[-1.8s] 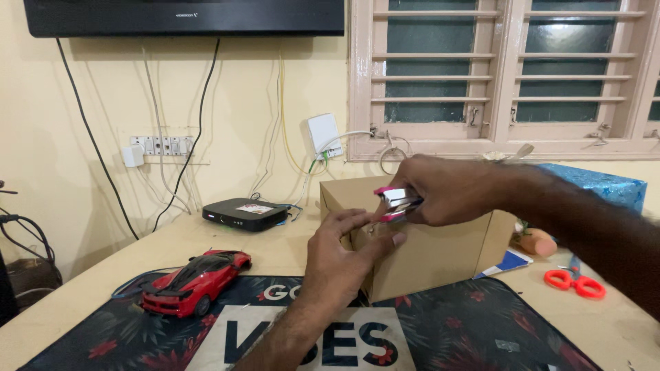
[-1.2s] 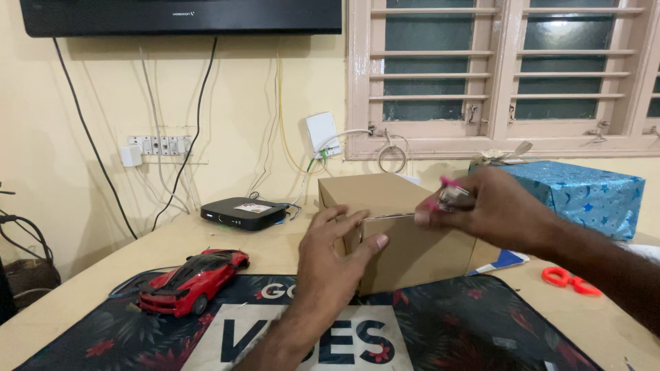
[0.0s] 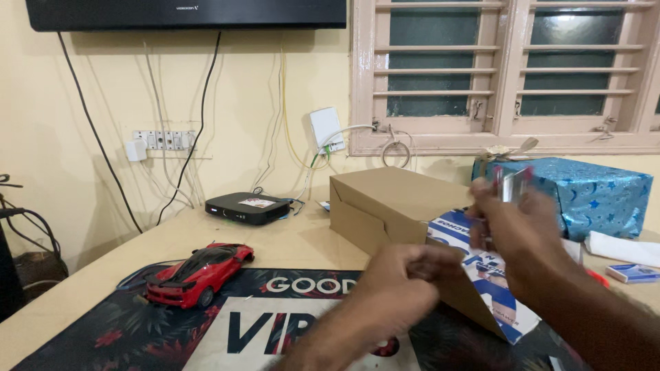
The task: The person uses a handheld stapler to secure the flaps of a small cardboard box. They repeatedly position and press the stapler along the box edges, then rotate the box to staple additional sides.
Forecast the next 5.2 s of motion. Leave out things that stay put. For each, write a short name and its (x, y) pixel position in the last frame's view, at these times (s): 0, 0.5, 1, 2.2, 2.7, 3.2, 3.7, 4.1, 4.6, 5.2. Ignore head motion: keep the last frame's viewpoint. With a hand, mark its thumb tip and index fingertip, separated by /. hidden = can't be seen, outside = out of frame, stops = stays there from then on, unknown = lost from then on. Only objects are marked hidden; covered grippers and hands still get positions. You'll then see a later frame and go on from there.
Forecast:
brown cardboard box: (407, 222) (396, 229) (366, 232) (362, 223) (362, 223) (364, 222) (364, 222) (367, 222) stops
pink and silver stapler: (510, 188) (444, 215) (517, 217) (422, 267) (432, 274) (434, 253) (435, 256) (423, 266) (443, 263) (451, 265)
left hand: (425, 287)/(447, 255) (381, 229)/(382, 194) (383, 225)/(375, 211) (370, 237)/(373, 230) (373, 229)/(376, 225) (379, 222)/(377, 222) (383, 221)/(380, 223) (385, 221)/(384, 221) (388, 224)/(388, 223) (400, 235)/(391, 223)
right hand: (473, 186)/(476, 202) (412, 250)/(423, 234) (497, 194)/(489, 214) (445, 262)/(440, 262) (455, 258)/(447, 270) (452, 255)/(444, 265) (454, 255)/(442, 262) (441, 256)/(435, 259) (459, 256)/(450, 261) (471, 272)/(462, 262)

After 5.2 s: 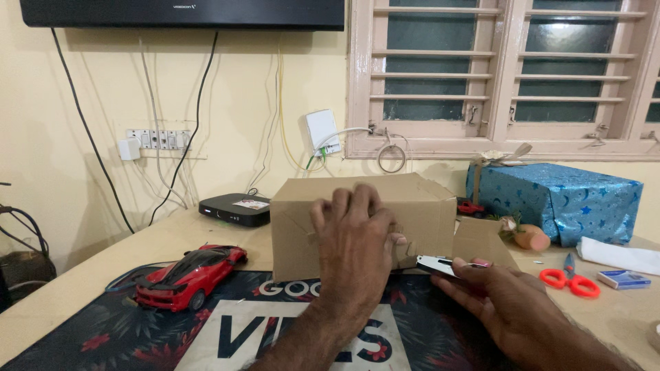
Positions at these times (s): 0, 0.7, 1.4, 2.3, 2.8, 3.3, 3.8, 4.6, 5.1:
brown cardboard box: (366, 227) (369, 229) (370, 232) (355, 229) (339, 207) (348, 224) (348, 213) (332, 206) (334, 195)
pink and silver stapler: (448, 267) (442, 271) (426, 274) (420, 249) (401, 228) (437, 252) (446, 215) (415, 244) (431, 223)
left hand: (398, 236)/(389, 225) (409, 253)/(383, 204) (404, 248)/(384, 212) (368, 221)/(328, 203) (338, 189)/(353, 209) (357, 210)/(352, 229) (375, 223)/(372, 232) (358, 224)/(372, 223) (374, 219)/(372, 220)
right hand: (467, 274)/(458, 264) (462, 266)/(457, 275) (444, 267)/(442, 269) (424, 229)/(427, 240) (405, 214)/(401, 237) (417, 231)/(435, 250) (417, 208)/(445, 226) (419, 239)/(419, 239) (418, 227)/(424, 220)

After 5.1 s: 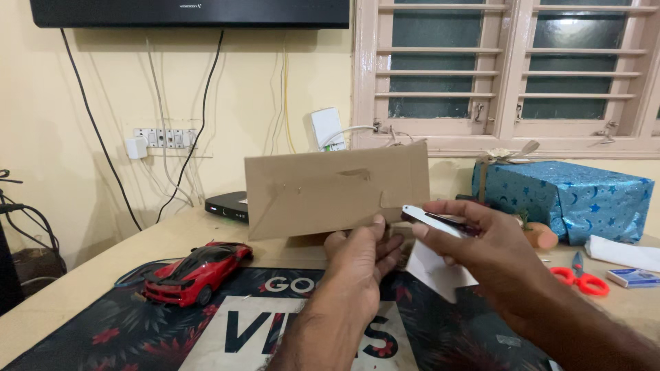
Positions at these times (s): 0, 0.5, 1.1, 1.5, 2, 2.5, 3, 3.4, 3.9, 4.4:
brown cardboard box: (338, 194) (342, 200) (332, 218) (336, 213) (334, 219) (337, 219) (338, 215) (340, 214) (351, 198) (357, 212)
pink and silver stapler: (435, 222) (431, 216) (417, 255) (417, 260) (430, 260) (433, 252) (434, 250) (432, 251) (436, 255) (454, 258)
left hand: (378, 218)/(376, 218) (365, 192)/(368, 211) (331, 189)/(362, 210) (347, 209)/(356, 210) (350, 207)/(359, 214) (358, 206)/(368, 220) (352, 209)/(370, 241) (386, 233)/(371, 221) (365, 230)/(383, 232) (409, 259)/(384, 246)
right hand: (422, 226)/(428, 219) (422, 222)/(430, 208) (401, 262)/(406, 251) (402, 268)/(410, 248) (412, 268)/(436, 256) (413, 255)/(442, 246) (414, 254)/(448, 252) (411, 256)/(437, 254) (415, 264)/(443, 260) (426, 269)/(447, 231)

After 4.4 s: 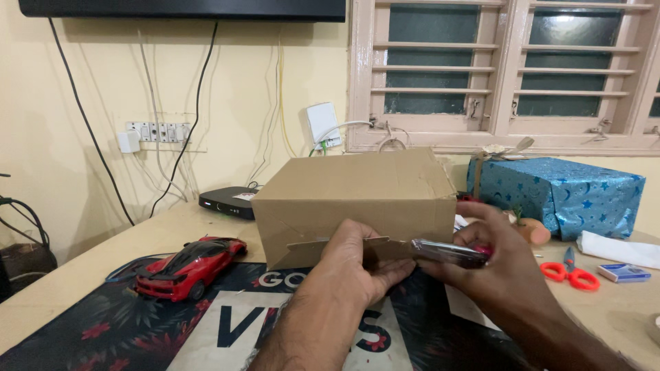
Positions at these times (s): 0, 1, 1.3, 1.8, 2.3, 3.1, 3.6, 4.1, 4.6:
brown cardboard box: (355, 206) (362, 213) (364, 220) (357, 221) (373, 221) (380, 220) stops
pink and silver stapler: (452, 251) (465, 213) (466, 222) (452, 232) (445, 230) (437, 240) (441, 240) (450, 218) (508, 244)
left hand: (407, 252)/(381, 240) (344, 214)/(352, 226) (362, 213)/(349, 244) (347, 220)/(326, 258) (370, 210)/(321, 228) (369, 224)/(369, 189) (367, 229)/(372, 194) stops
right hand: (423, 263)/(444, 225) (435, 219)/(449, 232) (437, 233)/(447, 247) (424, 253)/(430, 254) (413, 252)/(423, 241) (404, 253)/(411, 256) (407, 256)/(414, 256) (420, 229)/(425, 250) (493, 238)/(489, 246)

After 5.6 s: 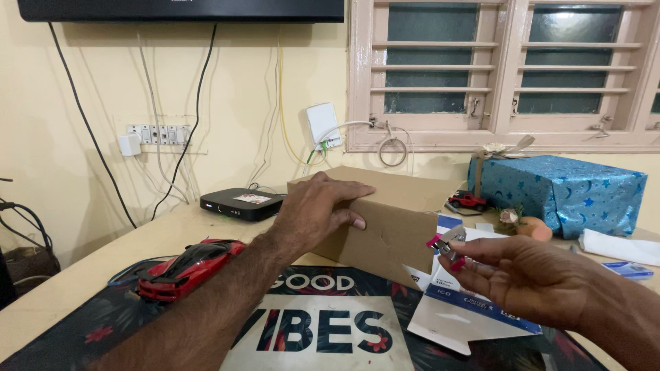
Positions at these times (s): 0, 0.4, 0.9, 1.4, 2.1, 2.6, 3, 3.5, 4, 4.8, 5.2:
pink and silver stapler: (449, 250) (465, 248) (475, 240) (486, 238) (436, 269) (438, 287) (414, 269) (420, 266) (416, 272) (406, 271) (412, 258)
left hand: (366, 228)/(371, 193) (365, 227)/(371, 194) (365, 226)/(371, 192) (364, 222)/(370, 191) (362, 220)/(367, 191) (360, 221)/(366, 191) (357, 218)/(364, 191) (315, 291)/(307, 178) (340, 243)/(321, 157) (354, 239)/(344, 183) (353, 238)/(344, 176)
right hand: (461, 243)/(457, 248) (483, 246)/(479, 247) (472, 248)/(477, 248) (473, 248)/(483, 266) (436, 280)/(442, 267) (431, 298)/(431, 284) (419, 291)/(418, 276) (418, 278)/(419, 269) (412, 279)/(414, 268) (406, 279)/(405, 268) (411, 272)/(413, 269)

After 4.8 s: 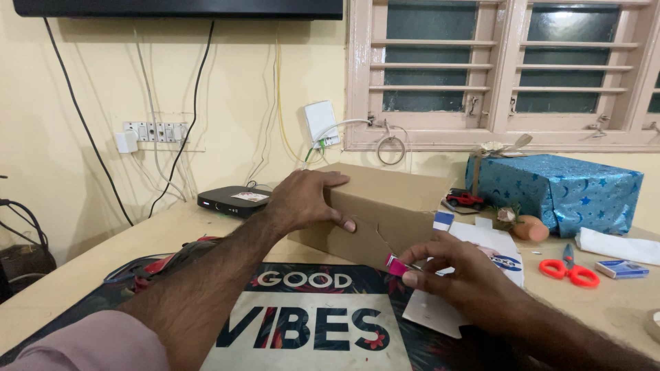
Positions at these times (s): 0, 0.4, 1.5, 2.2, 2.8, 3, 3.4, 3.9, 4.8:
pink and silver stapler: (403, 268) (409, 255) (403, 274) (385, 262) (406, 275) (402, 267) (399, 250) (388, 255) (371, 235)
right hand: (403, 277)/(402, 265) (409, 269)/(411, 266) (395, 279)/(402, 274) (383, 274)/(395, 264) (398, 280)/(407, 268) (396, 276)/(404, 264) (395, 254)/(410, 250) (384, 261)/(393, 241) (371, 241)/(412, 224)

